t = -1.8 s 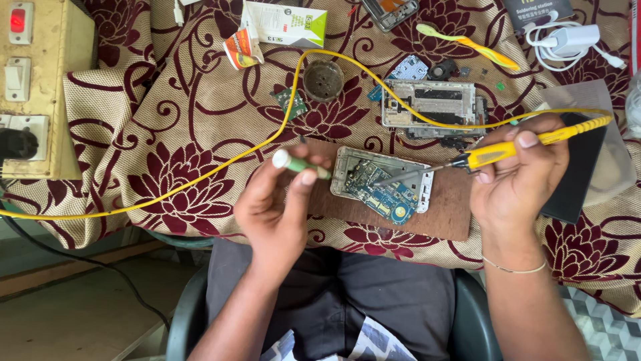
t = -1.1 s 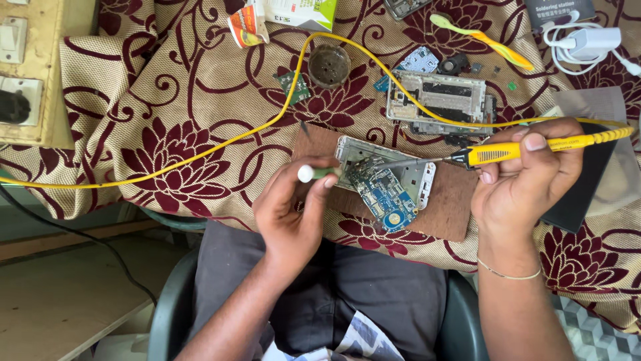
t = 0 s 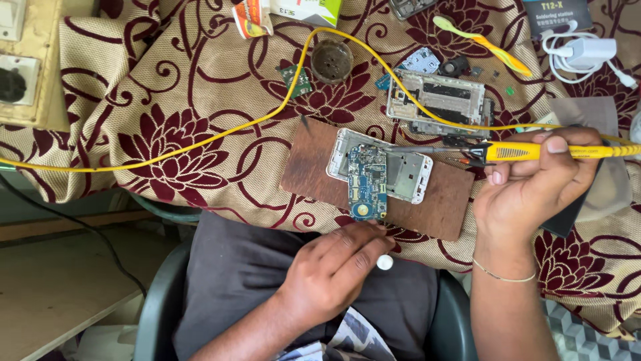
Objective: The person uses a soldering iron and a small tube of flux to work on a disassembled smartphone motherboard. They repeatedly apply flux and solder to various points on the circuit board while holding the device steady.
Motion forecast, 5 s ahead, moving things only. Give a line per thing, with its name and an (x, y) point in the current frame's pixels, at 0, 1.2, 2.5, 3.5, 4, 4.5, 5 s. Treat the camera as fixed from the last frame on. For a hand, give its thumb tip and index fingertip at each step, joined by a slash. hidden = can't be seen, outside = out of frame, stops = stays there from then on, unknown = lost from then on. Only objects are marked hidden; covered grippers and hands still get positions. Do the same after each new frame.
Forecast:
yellow soldering iron: (519, 151) (477, 111) (467, 138) (466, 154) stops
green screwdriver with white cap: (382, 253) (355, 221) (355, 219) stops
blue phone motherboard: (368, 183) (350, 163) (355, 161) stops
left hand: (370, 259)/(386, 237) (368, 221)/(361, 209) (360, 222)/(360, 209) (363, 217)/(361, 208) (362, 214)/(361, 206) stops
right hand: (565, 136)/(548, 149) (504, 89)/(509, 90) (497, 124)/(506, 113) (491, 146)/(503, 144) (496, 148)/(507, 144) (499, 143)/(504, 138) (499, 144)/(507, 137)

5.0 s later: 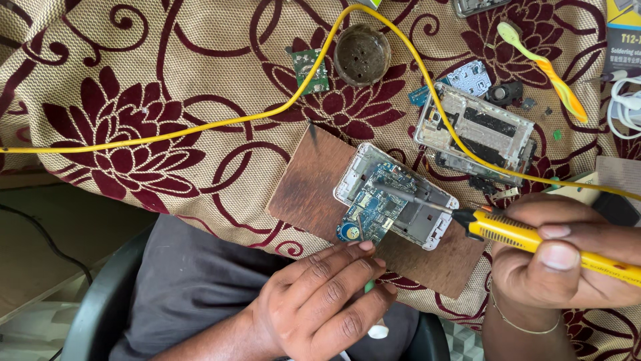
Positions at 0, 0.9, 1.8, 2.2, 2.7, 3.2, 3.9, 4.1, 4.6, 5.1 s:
yellow soldering iron: (515, 234) (513, 231) (484, 41) (467, 25) outside (457, 16) outside outside (473, 11) (533, 132)
round metal flux tin: (362, 55) (362, 55) (362, 55) (357, 55) (381, 40) (399, 66) (394, 82) (393, 83) (389, 83) (394, 82)
left hand: (376, 278)/(379, 279) (375, 286)/(382, 281) (372, 298)/(385, 292) (374, 292)/(381, 286) (373, 290)/(380, 284) (377, 294)/(378, 285) (375, 298)/(381, 286) (377, 298)/(381, 287) (376, 298)/(378, 287) (368, 301)/(377, 283)
right hand: (566, 243)/(567, 225) (575, 245)/(567, 224) (515, 24)/(526, 29) outside (444, 16)/(465, 26) outside/(486, 6) outside outside outside (592, 89)/(581, 95)

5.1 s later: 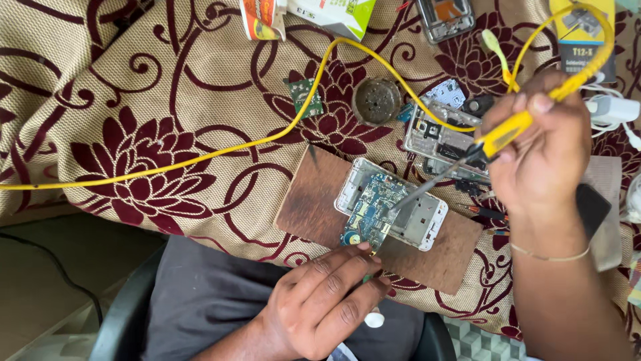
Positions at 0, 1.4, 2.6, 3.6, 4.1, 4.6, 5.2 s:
yellow soldering iron: (501, 135) (494, 177) (498, 188) (491, 200) (491, 201) (488, 213) (492, 227)
left hand: (369, 294)/(376, 275) (379, 282)/(378, 274) (378, 282)/(376, 271) (378, 279)/(375, 270) (374, 279)/(375, 270) stops
right hand: (543, 96)/(535, 102) (532, 161)/(533, 159) (547, 191)/(537, 180) (540, 201)/(534, 189) (537, 200)/(532, 188) (534, 221)/(530, 201) (534, 240)/(531, 219)

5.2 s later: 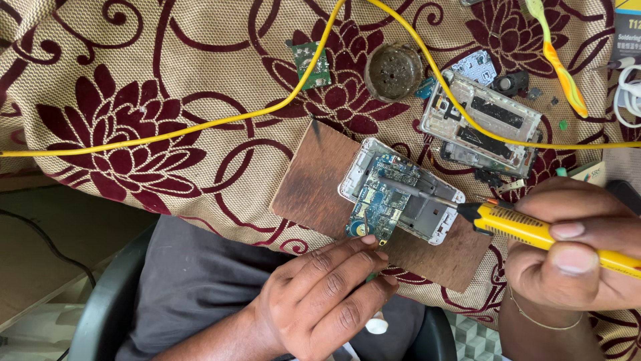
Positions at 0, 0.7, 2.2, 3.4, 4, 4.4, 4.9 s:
yellow soldering iron: (521, 227) (515, 228) (510, 248) (510, 232) (512, 226) (512, 227) (515, 218)
right hand: (575, 247)/(569, 220) (566, 253)/(565, 222) (548, 272)/(559, 245) (565, 251)/(564, 223) (565, 245)/(569, 218) (567, 243)/(568, 217) (574, 232)/(570, 209)

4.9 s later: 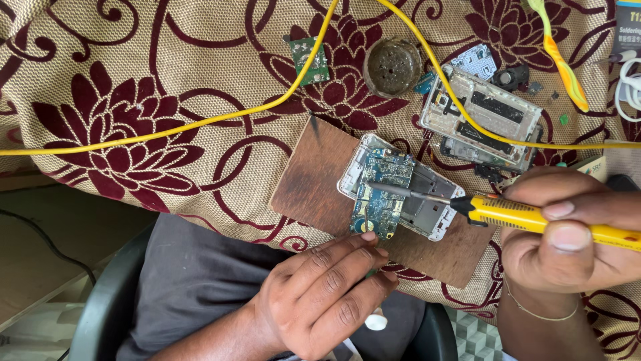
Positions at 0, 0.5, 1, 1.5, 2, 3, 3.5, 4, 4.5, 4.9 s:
yellow soldering iron: (515, 216) (519, 217) (518, 221) (516, 220) (516, 214) (515, 206) (515, 207) (511, 205) (518, 202) (511, 199)
right hand: (574, 230)/(570, 206) (581, 231)/(574, 208) (575, 232)/(571, 208) (572, 229)/(571, 205) (573, 222)/(569, 201) (571, 216)/(568, 198) (574, 216)/(571, 197) (574, 211)/(565, 196) (581, 206)/(567, 192) (572, 203)/(565, 186)

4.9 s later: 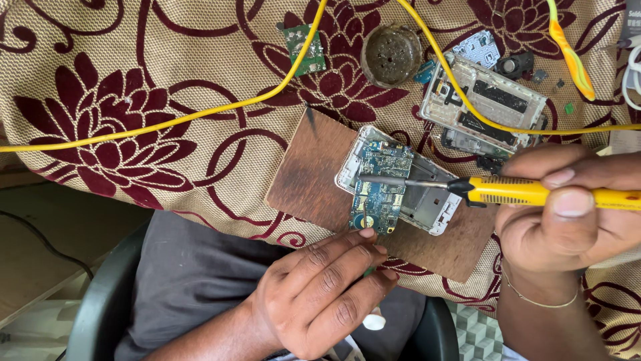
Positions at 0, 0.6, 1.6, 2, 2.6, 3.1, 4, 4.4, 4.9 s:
right hand: (577, 195)/(569, 178) (578, 196)/(572, 179) (585, 193)/(572, 180) (592, 191)/(578, 183) (586, 192)/(574, 182) (588, 188)/(577, 176) (586, 183)/(570, 176) (581, 185)/(570, 169) (579, 186)/(569, 169)

